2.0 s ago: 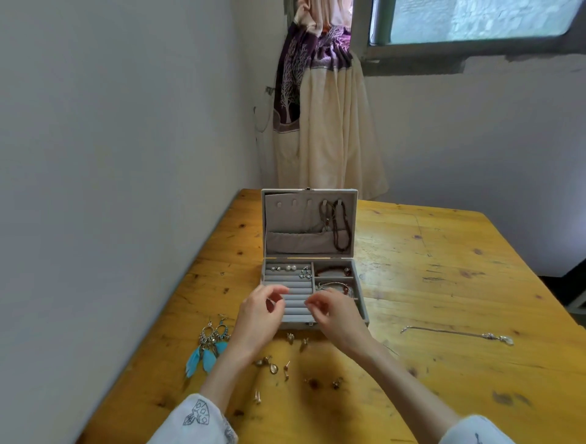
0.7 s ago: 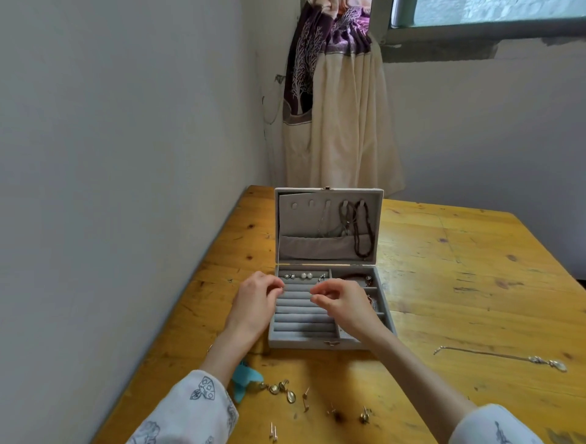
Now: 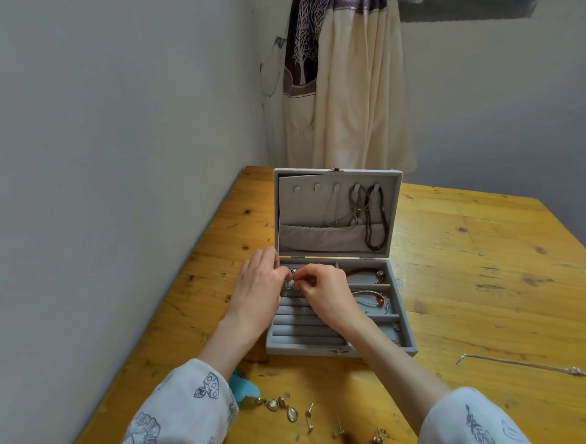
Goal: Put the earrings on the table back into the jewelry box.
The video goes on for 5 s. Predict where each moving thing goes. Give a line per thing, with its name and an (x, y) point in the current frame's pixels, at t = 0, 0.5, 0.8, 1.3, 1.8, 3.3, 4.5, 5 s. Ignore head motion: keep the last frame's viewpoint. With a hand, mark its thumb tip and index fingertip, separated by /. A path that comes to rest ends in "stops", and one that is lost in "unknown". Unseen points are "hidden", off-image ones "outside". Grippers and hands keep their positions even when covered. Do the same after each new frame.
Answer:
oval drop earring: (268, 404) (268, 404) (268, 404) (268, 404) (268, 404) (280, 356) (294, 343) (320, 364)
oval drop earring: (290, 412) (290, 412) (290, 412) (290, 412) (290, 412) (325, 360) (345, 363) (329, 373)
left hand: (277, 281)/(288, 271) (285, 273)/(287, 260) (283, 273)/(289, 264) (276, 281)/(285, 264) (266, 361)/(277, 342) (279, 346)/(290, 344) (293, 337)/(308, 331) (323, 361)/(334, 344)
right hand: (298, 276)/(290, 272) (294, 278)/(291, 273) (294, 277)/(289, 275) (304, 277)/(296, 272) (300, 362)/(292, 355) (321, 347)/(319, 345) (332, 341)/(330, 340) (329, 366)/(327, 364)

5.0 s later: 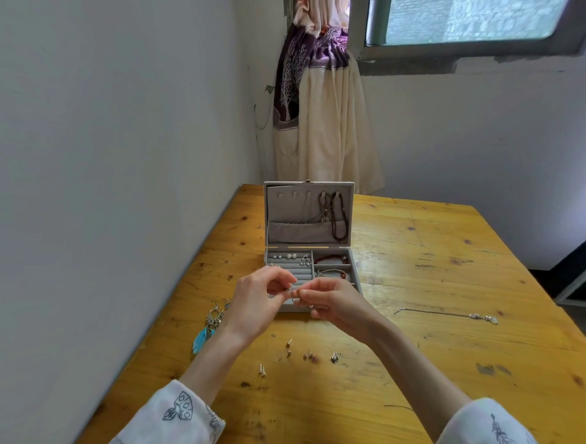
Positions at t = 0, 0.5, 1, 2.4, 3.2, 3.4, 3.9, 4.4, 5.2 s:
oval drop earring: (290, 292) (283, 300) (281, 312) (289, 277) (286, 272) stops
oval drop earring: (297, 298) (293, 312) (293, 322) (292, 276) stops
tiny stud earring: (305, 357) (305, 357) (305, 357) (305, 357) (305, 357) (305, 357) (305, 357) (306, 355) (301, 264)
tiny stud earring: (309, 355) (309, 355) (309, 355) (309, 355) (309, 355) (309, 355) (309, 355) (310, 355) (311, 264)
left hand: (292, 290)/(298, 279) (282, 299)/(289, 292) (281, 304)/(283, 290) (287, 262)/(294, 246) (284, 261)/(288, 247) (279, 284)/(283, 275) (287, 342)/(290, 327) (311, 343)/(310, 328) (300, 258)/(299, 259)
right hand: (297, 296)/(296, 294) (290, 308)/(293, 306) (290, 317)/(291, 315) (290, 264)/(291, 266) (298, 256)/(295, 262) (298, 284)/(297, 290) (314, 343)/(309, 336) (307, 345)/(305, 343) (309, 259)/(309, 264)

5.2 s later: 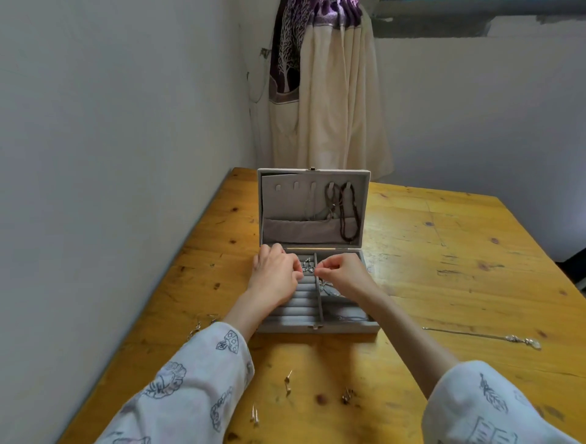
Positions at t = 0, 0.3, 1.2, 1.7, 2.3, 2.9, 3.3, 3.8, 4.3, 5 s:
dark stud earring: (344, 399) (344, 399) (344, 399) (344, 399) (344, 398) (334, 380) (286, 312) (275, 291) (263, 285) (265, 288)
dark stud earring: (349, 395) (349, 395) (349, 395) (349, 395) (348, 398) (340, 379) (291, 312) (279, 291) (289, 281) (273, 289)
left hand: (302, 265)/(301, 265) (304, 266)/(303, 262) (305, 274)/(311, 263) (343, 393)/(348, 370) (349, 391)/(346, 379) (333, 369)/(332, 364) (282, 304)/(285, 306) (277, 290)/(274, 292) (266, 282)/(266, 282) (266, 283)/(267, 284)
right hand: (313, 267)/(313, 272) (305, 267)/(305, 274) (330, 284)/(319, 279) (359, 391)/(346, 381) (347, 392)/(343, 388) (336, 375)/(338, 381) (288, 310)/(288, 315) (276, 290)/(275, 291) (288, 278)/(288, 282) (276, 284)/(274, 290)

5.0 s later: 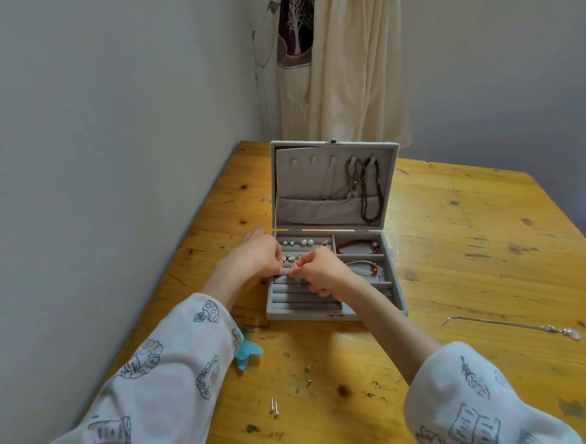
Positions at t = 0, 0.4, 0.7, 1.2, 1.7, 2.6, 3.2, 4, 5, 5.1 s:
long-post stud earring: (309, 380) (309, 380) (309, 380) (305, 378) (301, 375) (295, 292) (300, 271) stops
long-post stud earring: (308, 368) (308, 368) (308, 368) (307, 369) (307, 370) (321, 295) (306, 271) (306, 274) stops
silver stud earring: (272, 407) (272, 407) (272, 407) (272, 407) (272, 407) (272, 407) (272, 407) (272, 407) (262, 408) (262, 416)
left hand: (281, 266)/(283, 268) (280, 260)/(281, 261) (277, 264)/(280, 259) (272, 299)/(280, 290) (304, 373)/(303, 354) (294, 287)/(292, 284) (298, 263)/(295, 257) (293, 268)/(296, 257) (259, 405)/(267, 385) (262, 407)/(267, 386)
right hand: (293, 268)/(291, 274) (283, 267)/(282, 270) (286, 263)/(284, 266) (311, 303)/(309, 306) (304, 362)/(302, 354) (320, 293)/(317, 293) (304, 265)/(305, 269) (317, 270)/(306, 269) (276, 402)/(272, 390) (277, 403)/(273, 393)

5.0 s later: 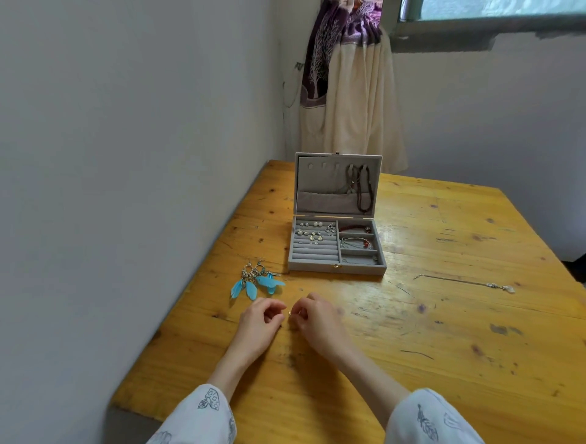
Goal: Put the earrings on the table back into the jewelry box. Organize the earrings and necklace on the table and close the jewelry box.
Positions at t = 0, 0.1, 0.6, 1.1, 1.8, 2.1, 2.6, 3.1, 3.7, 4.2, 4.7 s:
silver stud earring: (285, 312) (284, 318) (293, 317) (320, 270) (327, 243) (329, 242) (327, 245) (327, 244) (327, 244) (327, 244) hidden
silver stud earring: (290, 313) (293, 316) (312, 320) (337, 266) (331, 245) (332, 244) (330, 246) (331, 245) (331, 243) (331, 243) hidden
turquoise feather earring: (244, 285) (244, 285) (244, 285) (244, 285) (244, 285) (244, 285) (244, 285) (244, 285) (244, 285) (245, 290) (270, 282)
turquoise feather earring: (266, 280) (266, 280) (266, 280) (266, 280) (266, 280) (266, 280) (266, 280) (266, 280) (266, 280) (265, 284) (285, 272)
left hand: (283, 311)/(288, 301) (285, 314)/(288, 302) (293, 311)/(293, 309) (318, 264)/(312, 264) (326, 234)/(322, 235) (330, 236)/(325, 236) (329, 239)/(324, 239) (328, 238)/(327, 236) (242, 269)/(247, 259) (249, 257)/(249, 257) (277, 254)/(281, 256)
right hand: (294, 308)/(291, 305) (295, 310)/(291, 307) (312, 312)/(311, 310) (336, 261)/(336, 264) (330, 240)/(330, 242) (329, 238)/(331, 240) (327, 241)/(330, 242) (340, 247)/(327, 240) (286, 253)/(283, 260) (261, 253)/(260, 252) (303, 249)/(299, 252)

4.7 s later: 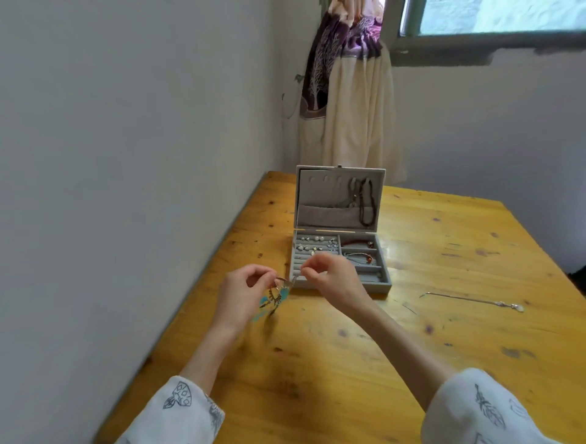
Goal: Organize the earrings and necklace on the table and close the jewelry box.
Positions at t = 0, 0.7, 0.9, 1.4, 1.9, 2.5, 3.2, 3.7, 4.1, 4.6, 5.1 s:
turquoise feather earring: (268, 303) outside (538, 420) (510, 346) (519, 348) stops
turquoise feather earring: (285, 291) outside outside (580, 365) stops
thin silver pendant necklace: (475, 299) (475, 299) (475, 299) (475, 299) (475, 299) (475, 299) (478, 305) outside outside outside (581, 430)
left hand: (275, 273)/(280, 274) (570, 379)/(570, 386) (550, 365)/(546, 369) (533, 317)/(528, 318) (531, 314)/(521, 307) (489, 305)/(493, 302) (492, 315)/(484, 277) (558, 397)/(567, 413) (542, 418)/(538, 412) (524, 418)/(530, 404) (463, 381)/(476, 354)
right hand: (303, 267)/(299, 269) outside (582, 377)/(584, 383) (547, 324)/(541, 328) (548, 317)/(539, 316) (542, 300)/(535, 295) (505, 295)/(504, 297) outside outside outside (578, 368)/(566, 357)

